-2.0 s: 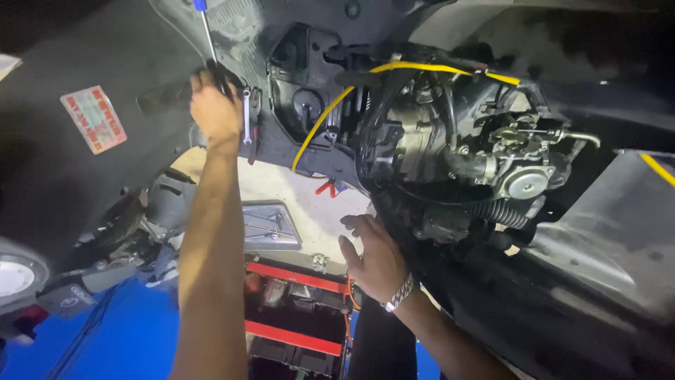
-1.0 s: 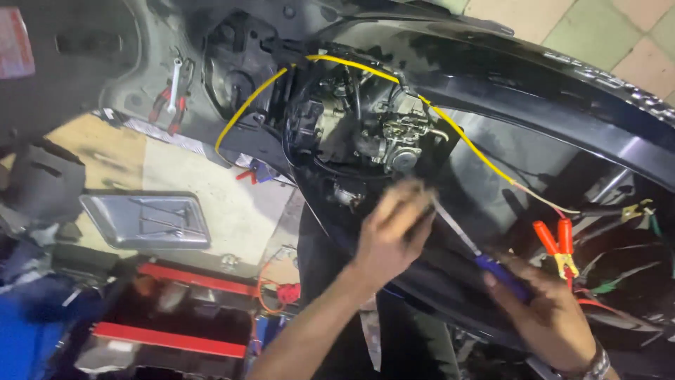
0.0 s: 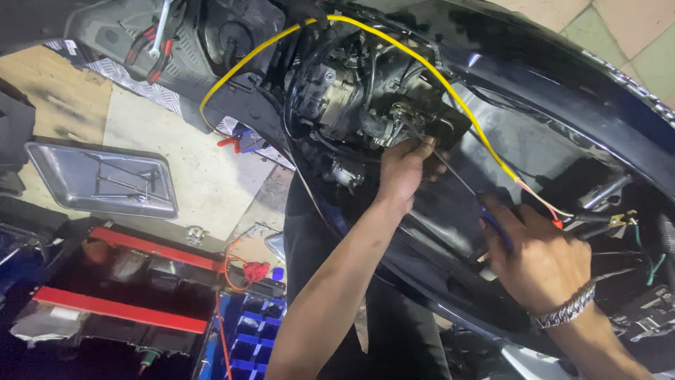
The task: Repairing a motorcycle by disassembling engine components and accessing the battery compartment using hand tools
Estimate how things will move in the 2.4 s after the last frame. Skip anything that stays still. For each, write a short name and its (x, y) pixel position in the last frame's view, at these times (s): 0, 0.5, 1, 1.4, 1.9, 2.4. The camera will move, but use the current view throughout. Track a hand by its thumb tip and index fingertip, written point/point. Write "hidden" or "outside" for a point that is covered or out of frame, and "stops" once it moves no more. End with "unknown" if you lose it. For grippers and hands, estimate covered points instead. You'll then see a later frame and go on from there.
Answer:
blue-handled long screwdriver: (467, 188) (464, 183) (467, 167) (465, 166) (465, 171) (473, 174)
left hand: (432, 140)/(438, 146) (435, 138)/(435, 146) (396, 127)/(403, 125) (391, 119)/(398, 116) (397, 119)/(400, 118) (394, 114)/(397, 124)
right hand: (484, 227)/(487, 197) (488, 229)/(487, 197) (527, 201)/(499, 183) (510, 219)/(490, 178) (515, 213)/(489, 183) (499, 209)/(496, 186)

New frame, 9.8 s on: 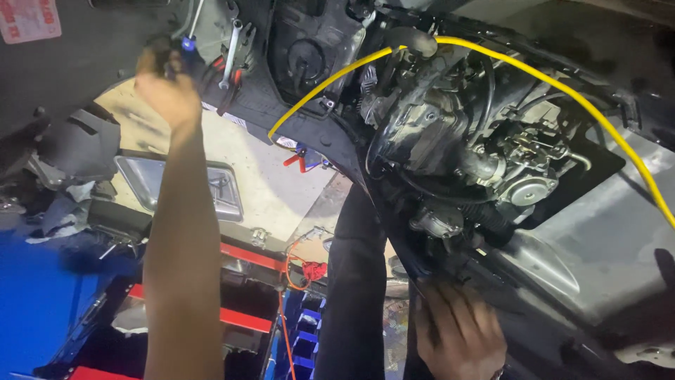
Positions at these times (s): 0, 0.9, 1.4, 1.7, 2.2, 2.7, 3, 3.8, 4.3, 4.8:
left hand: (174, 58)/(167, 49) (368, 230)/(370, 219) (387, 360)/(385, 341) outside outside outside outside outside outside outside
right hand: (421, 297)/(424, 284) (444, 340)/(441, 327) outside outside outside outside outside outside outside outside

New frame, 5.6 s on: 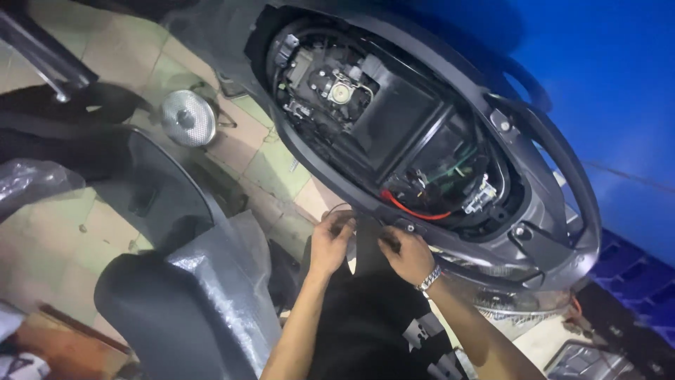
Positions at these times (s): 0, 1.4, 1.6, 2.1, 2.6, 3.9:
left hand: (352, 220)/(354, 212) outside outside outside outside (125, 271)/(114, 265)
right hand: (373, 241)/(381, 231) outside outside outside outside (257, 326)/(259, 320)

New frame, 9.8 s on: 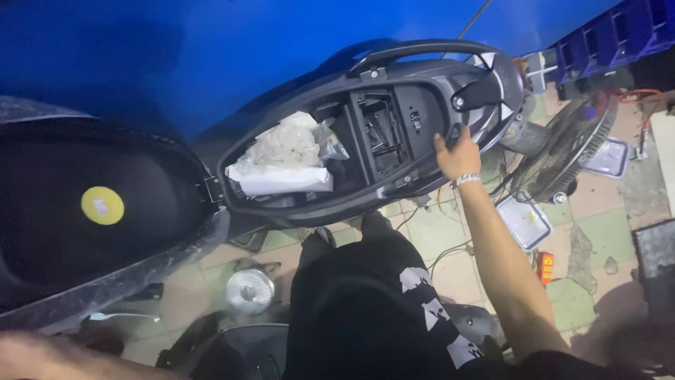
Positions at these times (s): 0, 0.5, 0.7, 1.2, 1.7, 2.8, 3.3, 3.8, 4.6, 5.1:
black under-seat storage bucket: (327, 146) (354, 138) (357, 121) (371, 104) (365, 103) (382, 94) (381, 98) stops
red battery cable: hidden hidden hidden hidden hidden (407, 162) (400, 118) (406, 125) (407, 142) (408, 138)
right hand: (437, 138)/(460, 128) (430, 143)/(456, 124) (441, 128)/(447, 111) (388, 166)/(386, 159) (383, 167)/(386, 169) (419, 161)/(419, 149) (415, 125)/(422, 129) (421, 133)/(423, 130) (415, 156)/(423, 155) (412, 144)/(424, 149)

